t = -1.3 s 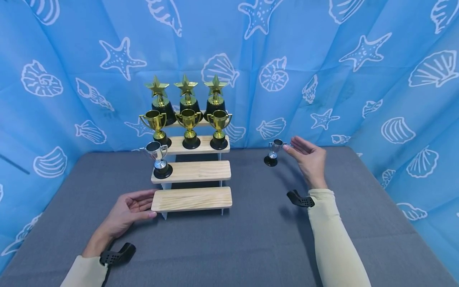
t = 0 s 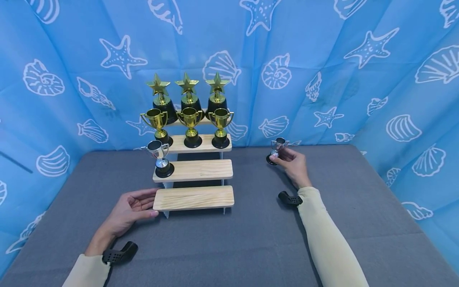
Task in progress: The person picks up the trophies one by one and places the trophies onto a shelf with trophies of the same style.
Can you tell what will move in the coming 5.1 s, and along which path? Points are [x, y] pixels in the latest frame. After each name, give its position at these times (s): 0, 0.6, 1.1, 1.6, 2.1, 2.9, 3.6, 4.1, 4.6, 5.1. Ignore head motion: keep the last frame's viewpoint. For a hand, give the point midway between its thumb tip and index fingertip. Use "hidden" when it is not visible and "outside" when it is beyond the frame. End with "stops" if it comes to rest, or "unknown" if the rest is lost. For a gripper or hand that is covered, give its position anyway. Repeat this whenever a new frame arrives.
small silver cup trophy with black base: [275, 151] [275, 151] [276, 152] [277, 151] [274, 144] [267, 138] [253, 145] [241, 153] [226, 160] [210, 158]
right hand: [279, 151] [276, 154] [277, 155] [278, 153] [274, 148] [266, 143] [253, 149] [241, 158] [226, 166] [209, 164]

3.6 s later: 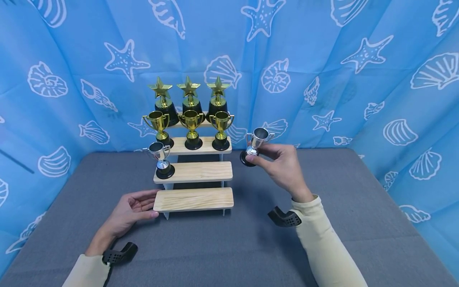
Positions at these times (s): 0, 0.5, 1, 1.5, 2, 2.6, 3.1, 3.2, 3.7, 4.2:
small silver cup trophy with black base: [253, 147] [241, 155] [227, 162] [211, 160] [197, 158] [192, 159] stops
right hand: [253, 151] [240, 159] [226, 168] [210, 165] [197, 164] [191, 165] stops

